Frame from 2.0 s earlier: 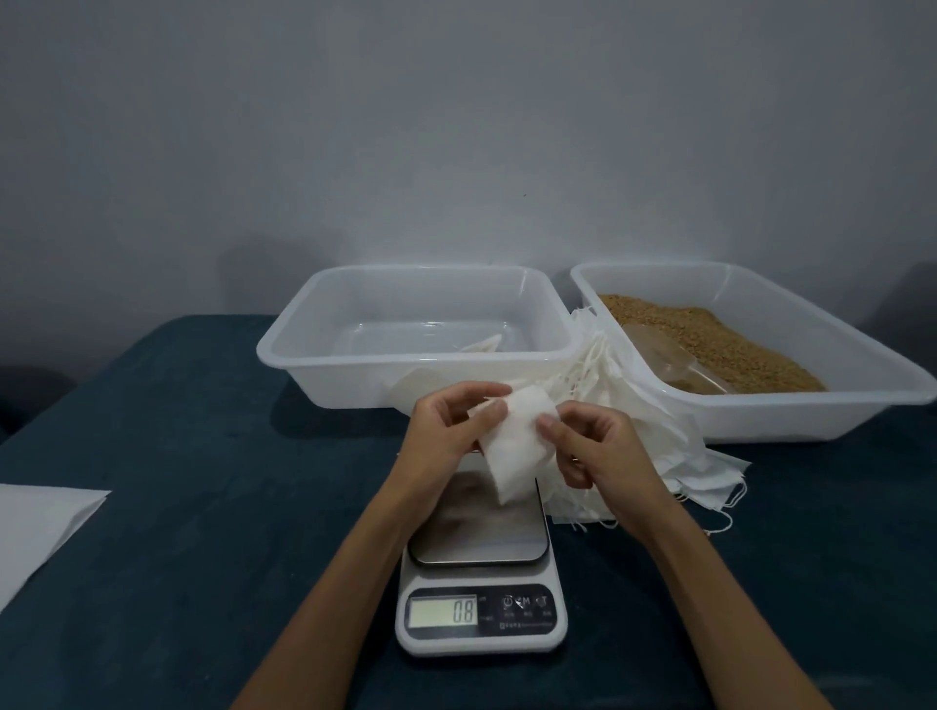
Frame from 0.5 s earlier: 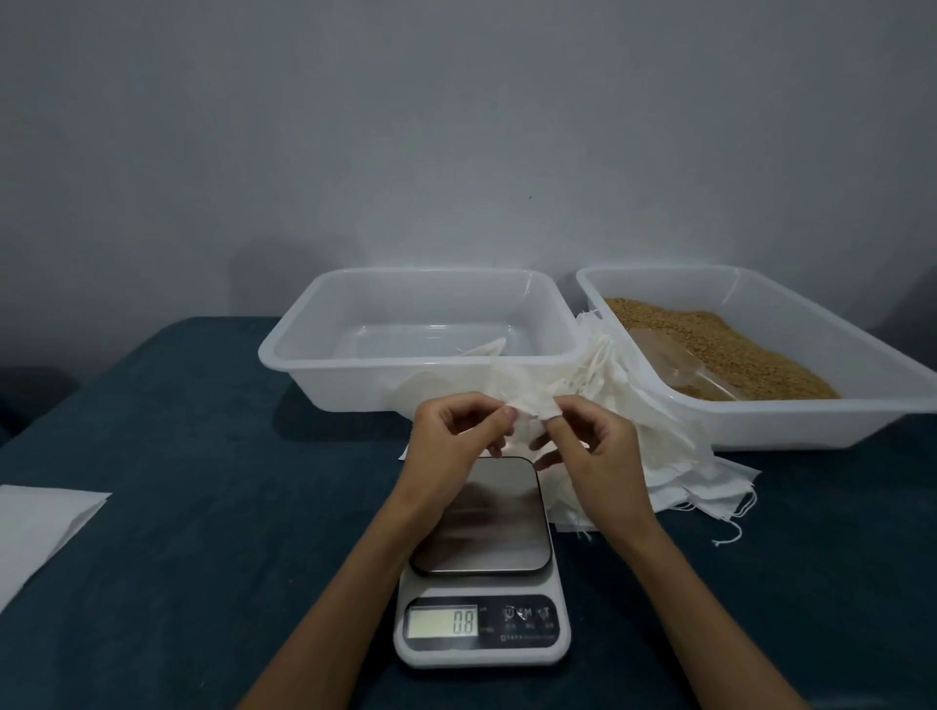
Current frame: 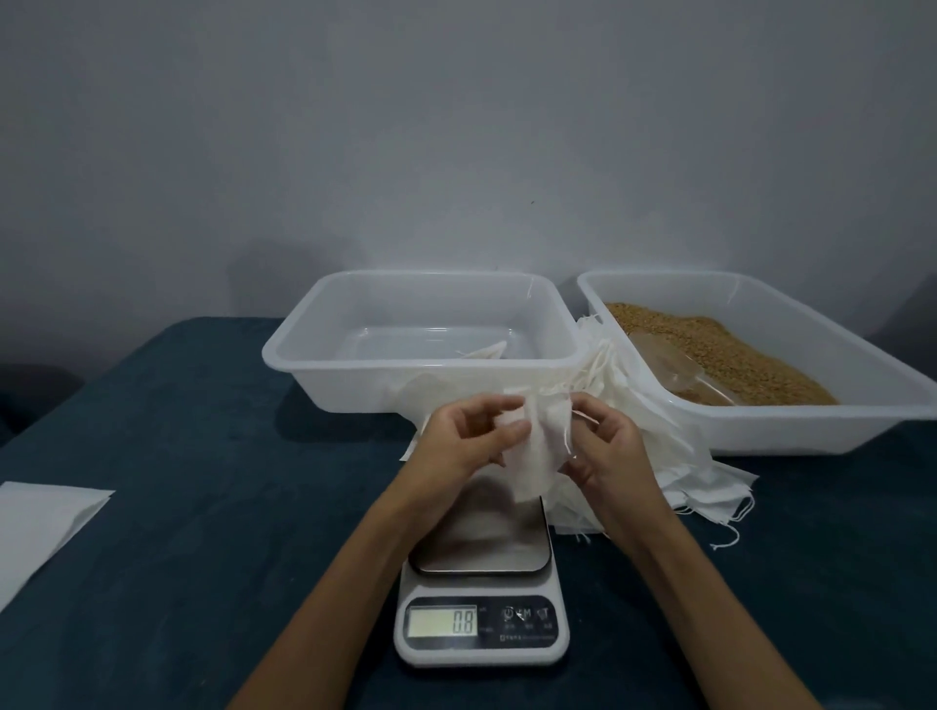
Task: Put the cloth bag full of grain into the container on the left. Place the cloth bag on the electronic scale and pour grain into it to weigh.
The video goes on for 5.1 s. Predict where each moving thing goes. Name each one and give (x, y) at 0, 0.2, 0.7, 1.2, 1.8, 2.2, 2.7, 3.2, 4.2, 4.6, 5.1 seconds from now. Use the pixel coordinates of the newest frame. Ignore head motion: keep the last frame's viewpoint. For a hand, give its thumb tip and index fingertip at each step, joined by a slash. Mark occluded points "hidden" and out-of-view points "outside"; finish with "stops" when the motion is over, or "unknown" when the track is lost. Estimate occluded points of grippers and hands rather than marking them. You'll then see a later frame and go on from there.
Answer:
white cloth drawstring bag: (533, 444) (514, 435) (510, 419) (528, 417) (527, 418) (534, 449) (513, 466) (484, 446) (473, 440) (477, 443) (481, 456)
clear plastic scoop: (675, 366) (675, 366) (675, 366) (675, 366) (675, 366) (675, 366) (675, 366) (675, 363) (709, 374) (712, 357) (601, 353)
left hand: (525, 425)/(526, 404) (499, 406)/(505, 407) (498, 409)/(505, 407) (495, 404)/(498, 424) (487, 402)/(490, 395) (561, 483)/(554, 405) (555, 481)/(552, 423) (526, 438)/(521, 405) (516, 445)/(512, 403) (520, 443)/(518, 405) (524, 465)/(524, 424)
right hand: (550, 420)/(540, 404) (549, 426)/(561, 418) (560, 403)/(538, 410) (569, 401)/(563, 420) (555, 400)/(562, 429) (538, 390)/(534, 437) (514, 356)/(506, 428) (683, 393)/(713, 378) (748, 385)/(758, 381) (739, 372)/(750, 371) (647, 367)/(640, 359)

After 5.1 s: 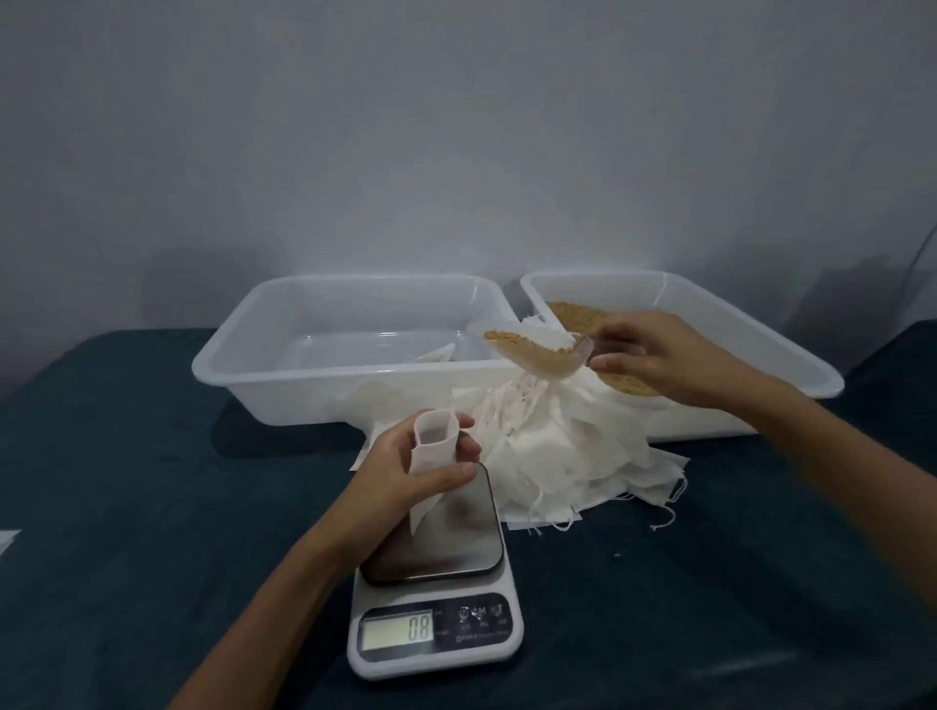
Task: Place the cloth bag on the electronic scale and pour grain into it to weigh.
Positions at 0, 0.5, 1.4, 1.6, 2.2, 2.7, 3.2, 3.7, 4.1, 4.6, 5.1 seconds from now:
clear plastic scoop: (545, 351) (523, 392) (512, 395) (510, 396) (507, 398) (510, 396) (512, 396) (512, 395) (514, 394) (516, 391) (540, 383)
left hand: (475, 465)/(473, 425) (479, 463)/(473, 436) (485, 459)/(483, 418) (483, 461)/(483, 421) (483, 462)/(483, 422) (482, 463)/(481, 424) (484, 464)/(481, 424) (483, 466)/(478, 421) (483, 466)/(478, 422) (482, 466)/(479, 425) (470, 445)/(478, 430)
right hand: (588, 363)/(581, 356) (581, 375)/(554, 358) (568, 364)/(541, 342) (567, 366)/(538, 345) (561, 365)/(534, 343) (563, 368)/(536, 347) (563, 365)/(537, 344) (563, 364)/(538, 343) (569, 368)/(542, 346) (570, 364)/(543, 343) (597, 382)/(580, 367)

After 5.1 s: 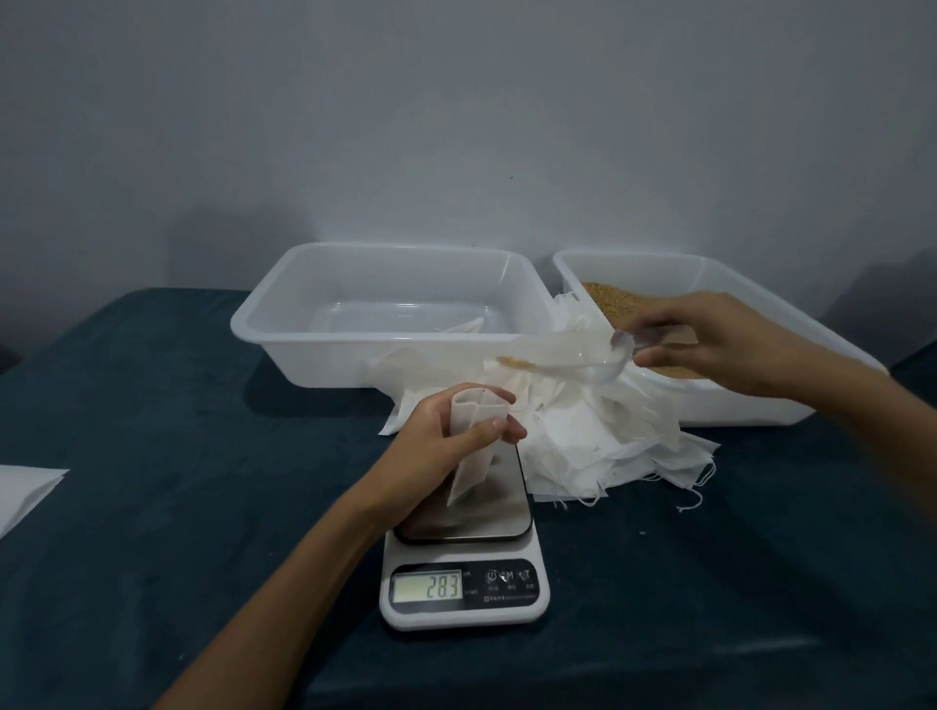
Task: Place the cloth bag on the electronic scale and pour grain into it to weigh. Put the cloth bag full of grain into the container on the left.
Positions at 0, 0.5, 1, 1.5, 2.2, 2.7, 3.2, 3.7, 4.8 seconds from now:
white cloth drawstring bag: (474, 441) (448, 427) (456, 437) (466, 439) (478, 436) (467, 442) (380, 265) hidden (368, 324)
clear plastic scoop: (574, 359) (676, 332) (668, 342) (661, 351) stops
left hand: (505, 414)/(512, 400) (459, 373)/(488, 395) (492, 406)/(484, 346) (499, 400)/(498, 355) (512, 444)/(509, 371) (502, 425)/(520, 417) (391, 237)/(404, 249) (390, 292)/(374, 282) (480, 383)/(487, 384)
right hand: (635, 360)/(618, 344) (700, 344)/(723, 350) (628, 318)/(627, 328) (488, 409)/(481, 422) (517, 398)/(498, 378) (542, 387)/(518, 376) (584, 374)/(567, 363) (596, 370)/(580, 364) (571, 376)/(527, 375)

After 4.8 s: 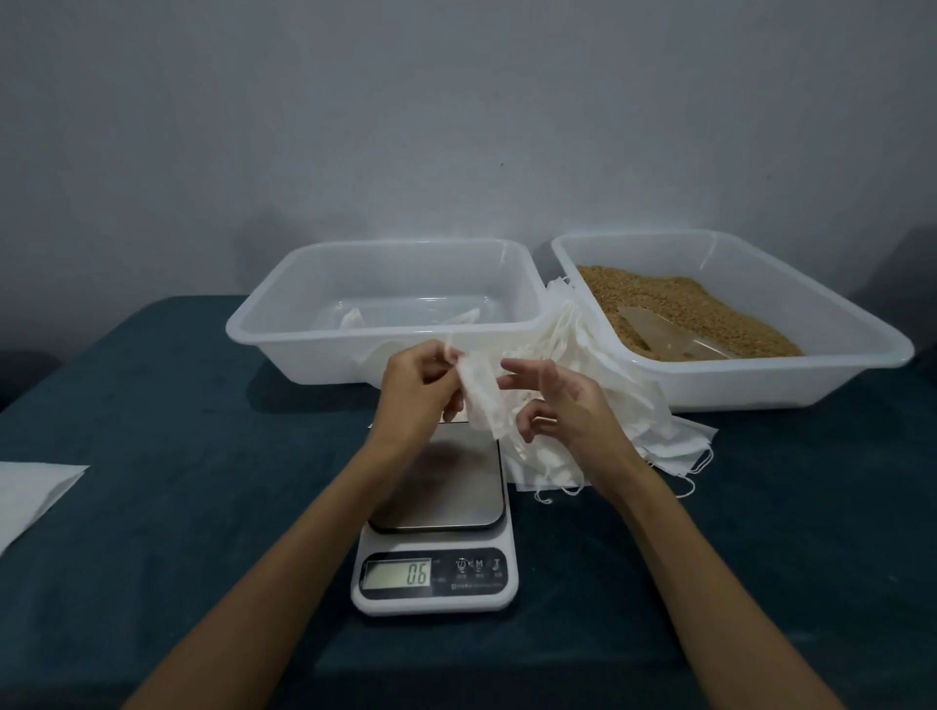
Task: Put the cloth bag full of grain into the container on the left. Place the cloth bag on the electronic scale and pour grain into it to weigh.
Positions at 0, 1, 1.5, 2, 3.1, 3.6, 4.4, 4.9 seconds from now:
white cloth drawstring bag: (482, 392) (496, 399) (511, 388) (495, 385) (494, 375) (489, 375) (473, 422) (470, 438)
left hand: (460, 373)/(464, 374) (483, 394)/(475, 391) (502, 394)/(502, 397) (483, 379)/(481, 395) (460, 370)/(458, 381) (448, 363)/(458, 369) (485, 440)/(496, 400) (514, 443)/(518, 395)
right hand: (535, 362)/(504, 364) (508, 389)/(511, 403) (512, 386)/(528, 389) (511, 379)/(499, 383) (534, 366)/(537, 372) (528, 362)/(532, 386) (477, 340)/(483, 407) (435, 347)/(468, 421)

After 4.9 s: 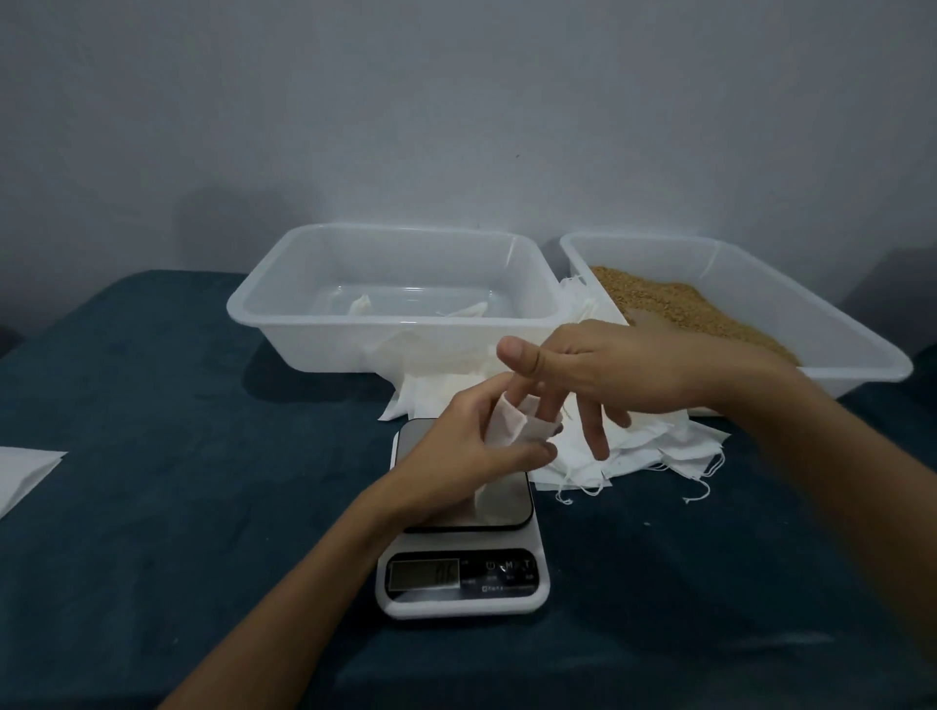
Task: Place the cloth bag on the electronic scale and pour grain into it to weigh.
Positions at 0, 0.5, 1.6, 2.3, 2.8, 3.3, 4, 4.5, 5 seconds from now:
white cloth drawstring bag: (511, 438) (497, 431) (472, 418) (475, 421) (485, 427) (488, 432) stops
clear plastic scoop: (654, 322) hidden (676, 341) (694, 307) (582, 342) (576, 346) (565, 355) stops
left hand: (549, 444)/(554, 395) (537, 448)/(533, 395) (522, 421)/(512, 377) (524, 426)/(515, 385) (536, 437)/(525, 394) (535, 441)/(524, 398) (536, 442)/(524, 388) (536, 442)/(524, 381) (535, 442)/(525, 376)
right hand: (502, 344)/(506, 420) (550, 258)/(553, 323) (711, 352)/(704, 329) (740, 325)/(737, 318) (639, 344)/(610, 323) (641, 325)/(596, 295) (635, 325)/(592, 298) (634, 330)/(589, 305) (635, 331)/(589, 307)

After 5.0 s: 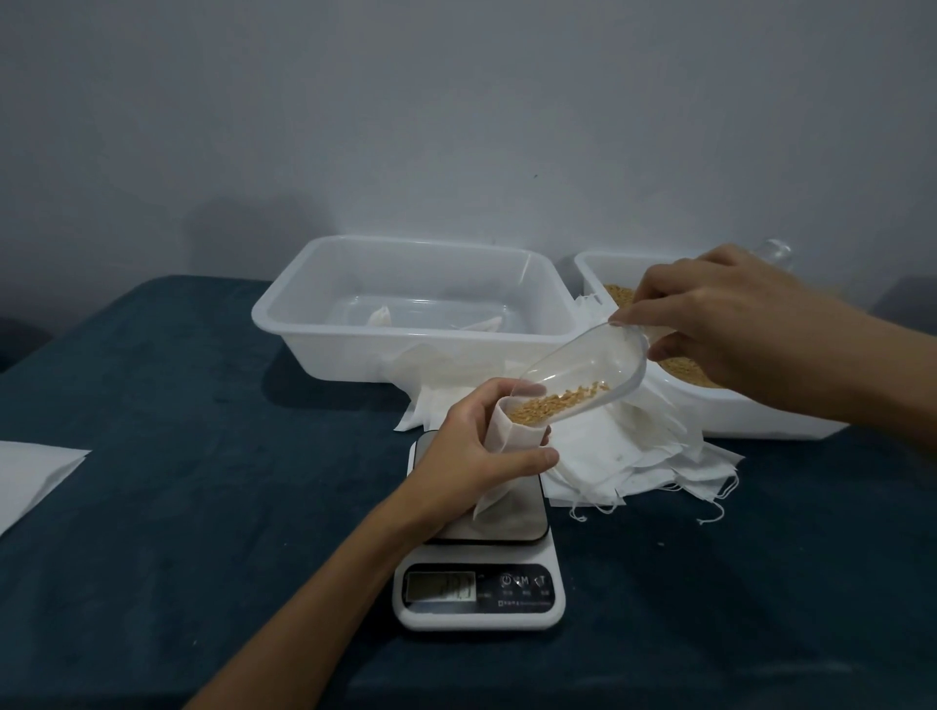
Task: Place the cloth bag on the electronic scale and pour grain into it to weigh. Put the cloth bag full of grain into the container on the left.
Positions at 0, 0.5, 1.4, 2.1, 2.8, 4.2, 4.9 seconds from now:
white cloth drawstring bag: (509, 448) (505, 446) (487, 434) (475, 440) (494, 455) (493, 327) (493, 327)
clear plastic scoop: (586, 373) (584, 363) (600, 314) (669, 354) (681, 358) stops
left hand: (555, 458)/(545, 392) (549, 451)/(538, 389) (503, 388)/(523, 393) (512, 397)/(523, 361) (532, 422)/(531, 358) (597, 494)/(594, 457) (541, 433)/(582, 424)
right hand: (656, 351)/(611, 326) (655, 340)/(620, 316) (658, 330)/(645, 314) (700, 363)/(715, 368) (555, 388)/(550, 396) (685, 351)/(638, 369) (684, 353)/(634, 369)

